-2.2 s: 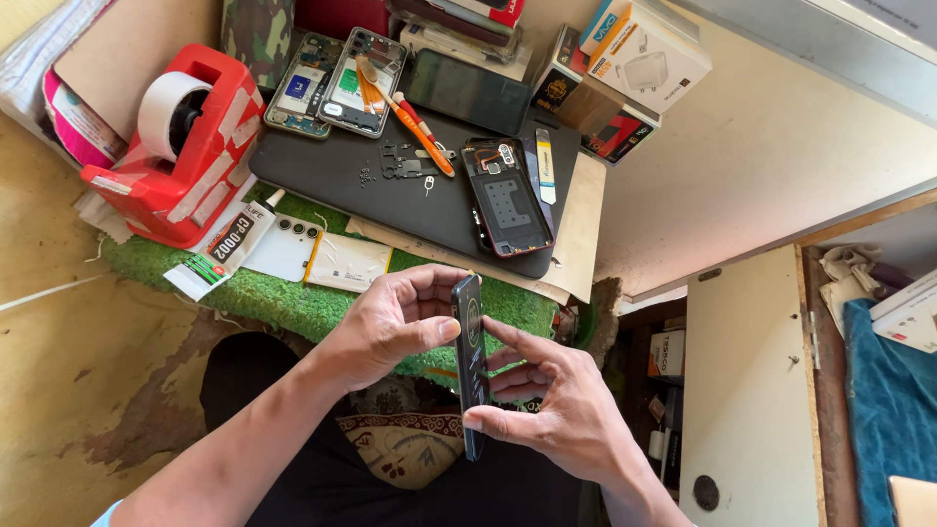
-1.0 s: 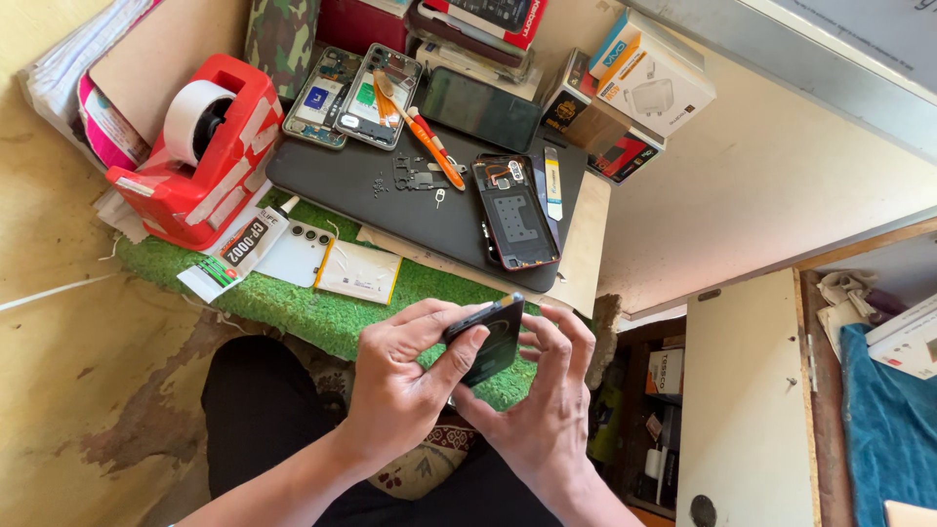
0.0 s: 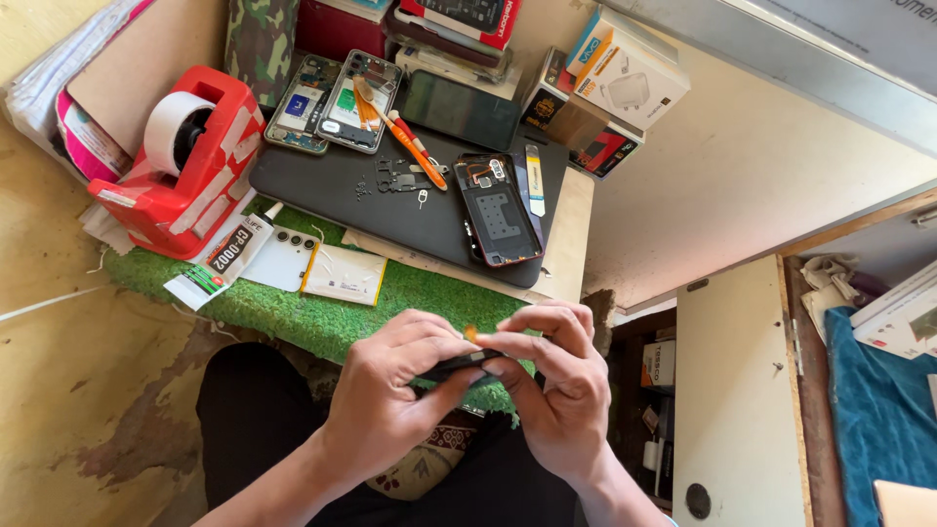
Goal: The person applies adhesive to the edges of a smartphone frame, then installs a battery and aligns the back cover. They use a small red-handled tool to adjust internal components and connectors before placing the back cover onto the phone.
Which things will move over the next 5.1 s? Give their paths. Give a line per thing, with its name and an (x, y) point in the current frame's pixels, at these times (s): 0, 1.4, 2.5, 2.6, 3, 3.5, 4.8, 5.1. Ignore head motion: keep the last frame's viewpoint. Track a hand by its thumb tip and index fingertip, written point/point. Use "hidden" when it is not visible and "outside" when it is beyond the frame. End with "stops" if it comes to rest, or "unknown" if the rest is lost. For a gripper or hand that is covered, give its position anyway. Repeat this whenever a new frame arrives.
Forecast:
black smartphone with open back: (468, 366) (462, 347) (481, 387) (489, 395) (469, 390) (472, 394) (487, 389) (497, 377)
left hand: (476, 377)/(474, 351) (421, 368)/(417, 337) (484, 419)/(479, 360) (483, 419)/(484, 371) (464, 407)/(458, 377) (469, 407)/(468, 375) (456, 422)/(451, 399) (442, 419)/(429, 391)
right hand: (485, 363)/(491, 323) (530, 363)/(537, 336) (492, 395)/(510, 362) (490, 396)/(516, 366) (496, 397)/(511, 367) (493, 403)/(510, 375) (513, 395)/(535, 371) (553, 362)/(578, 328)

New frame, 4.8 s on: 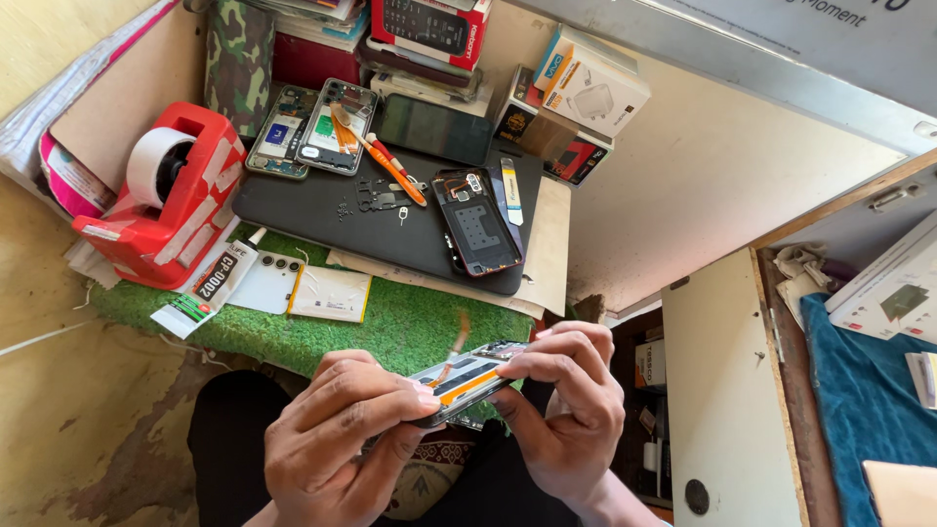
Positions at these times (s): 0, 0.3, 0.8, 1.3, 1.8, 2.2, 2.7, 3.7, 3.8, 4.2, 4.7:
black smartphone with open back: (460, 385) (468, 373) (465, 356) (527, 427) (505, 445) (439, 399) (440, 378) (449, 342) (454, 346) (469, 370) (468, 369)
left hand: (430, 417)/(423, 395) (415, 414)/(401, 387) (444, 419)/(438, 404) (405, 379)/(406, 358) (422, 412)/(429, 407) (390, 404)/(387, 398) (423, 433)/(434, 411) (391, 335)/(394, 322) (398, 340)/(403, 328) (411, 364)/(419, 354) (415, 367)/(417, 352)
right hand: (487, 390)/(506, 366) (523, 356)/(545, 323) (538, 330)/(542, 323) (484, 388)/(502, 351) (449, 425)/(447, 388) (567, 315)/(558, 290) (455, 399)/(447, 370) (474, 354)/(480, 330) (480, 366)/(491, 332) (510, 376)/(521, 359) (504, 376)/(515, 360)

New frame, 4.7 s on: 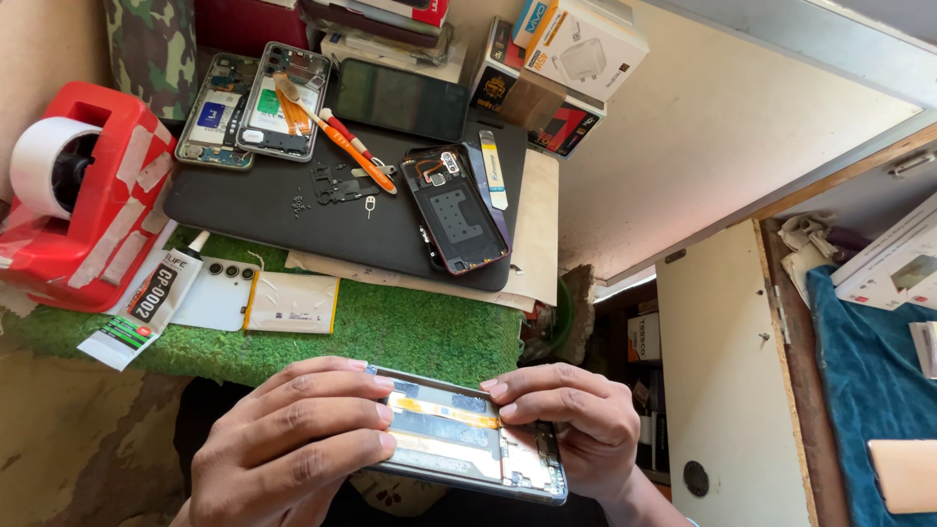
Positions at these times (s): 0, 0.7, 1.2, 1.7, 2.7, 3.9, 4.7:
black smartphone with open back: (451, 435) (443, 444) (443, 456) (425, 434) (412, 414) (418, 434) (429, 428)
left hand: (380, 448)/(381, 435) (365, 483)/(380, 459) (355, 493)/(368, 417) (412, 441)/(405, 432) (405, 445)/(385, 420) (410, 470)/(389, 441) (415, 487)/(398, 455)
right hand: (495, 427)/(508, 408) (485, 435)/(490, 412) (500, 432)/(492, 417) (506, 366)/(500, 348) (446, 399)/(468, 376) (442, 402)/(476, 382) (448, 416)/(488, 381)

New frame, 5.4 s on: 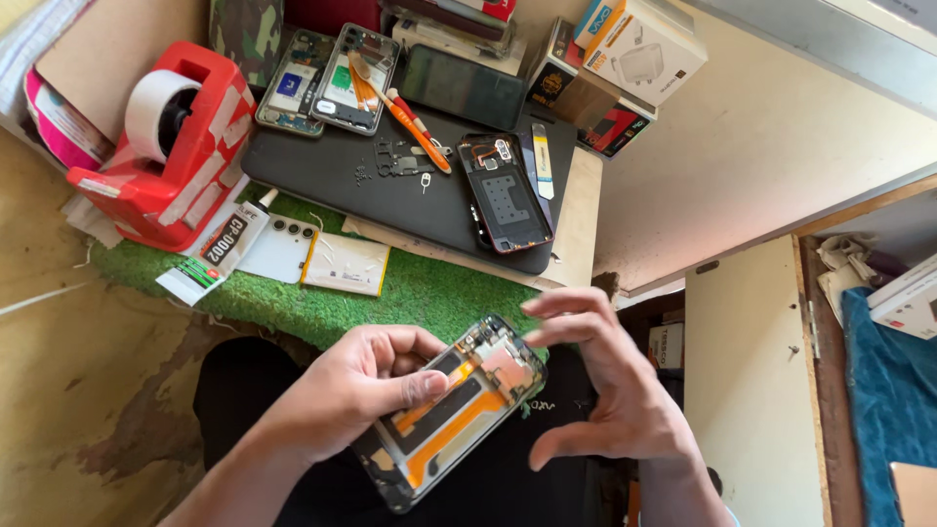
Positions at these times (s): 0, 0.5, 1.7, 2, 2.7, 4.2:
black smartphone with open back: (447, 413) (446, 454) (426, 321) (245, 248) (308, 275) (451, 304)
white phone battery with yellow edges: (346, 263) (346, 263) (346, 263) (346, 263) (473, 285) (460, 331)
left hand: (446, 380)/(459, 375) (432, 394)/(472, 402) (391, 316)/(414, 294) (202, 271)/(208, 232) (277, 304)/(284, 264) (421, 326)/(417, 286)
right hand: (511, 422)/(534, 340) (488, 422)/(492, 393) (558, 290)/(554, 277) (361, 319)/(374, 272) (488, 302)/(471, 288) (492, 334)/(498, 313)

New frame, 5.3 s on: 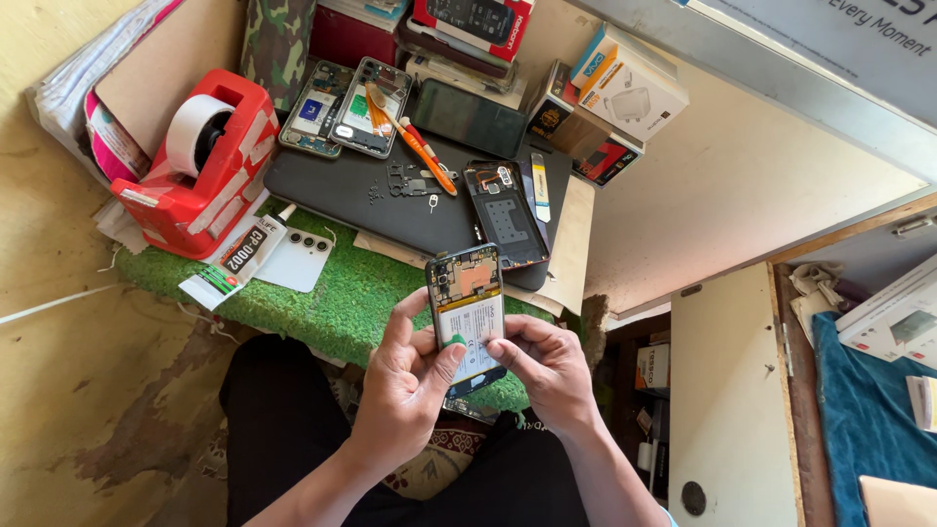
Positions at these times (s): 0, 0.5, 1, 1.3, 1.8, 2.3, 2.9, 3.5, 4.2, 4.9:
black smartphone with open back: (468, 321) (471, 323) (453, 320) (460, 328) (493, 359) (496, 363) (491, 377) (486, 375) (481, 374) (468, 280)
white phone battery with yellow edges: (471, 337) (473, 339) (457, 335) (462, 343) (491, 374) (493, 377) (491, 389) (486, 387) (481, 387) (473, 286)
left hand: (460, 349)/(443, 290) (460, 344)/(455, 289) (441, 334)/(437, 290) (450, 342)/(450, 295) (484, 377)/(485, 321) (483, 388)/(482, 329) (483, 402)/(479, 328) (477, 401)/(473, 322) (469, 392)/(467, 322) (457, 303)/(458, 268)
right hand: (492, 343)/(483, 328) (499, 347)/(486, 336) (489, 361)/(473, 340) (493, 362)/(484, 323) (521, 338)/(509, 327) (524, 340)/(514, 337) (516, 342)/(500, 343) (517, 346)/(499, 345) (508, 339)/(492, 330) (460, 348)/(476, 303)

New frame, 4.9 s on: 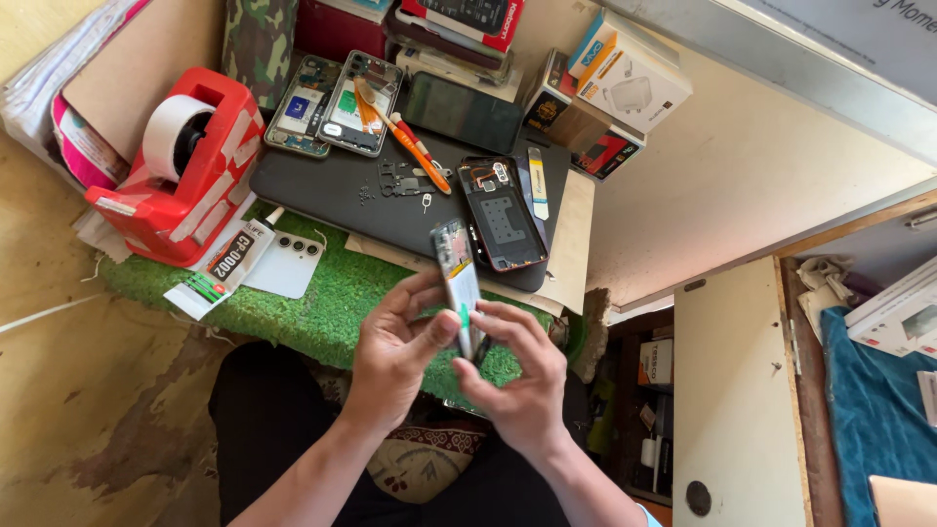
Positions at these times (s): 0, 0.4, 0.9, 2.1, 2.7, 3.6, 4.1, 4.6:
black smartphone with open back: (460, 290) (422, 322) (408, 332) (429, 346) stops
left hand: (448, 317)/(449, 276) (406, 291)/(419, 295) (397, 293)/(400, 295) (433, 309)/(431, 314) stops
right hand: (452, 362)/(469, 314) (475, 373)/(448, 348) (452, 379)/(431, 359) (465, 338)/(461, 339) stops

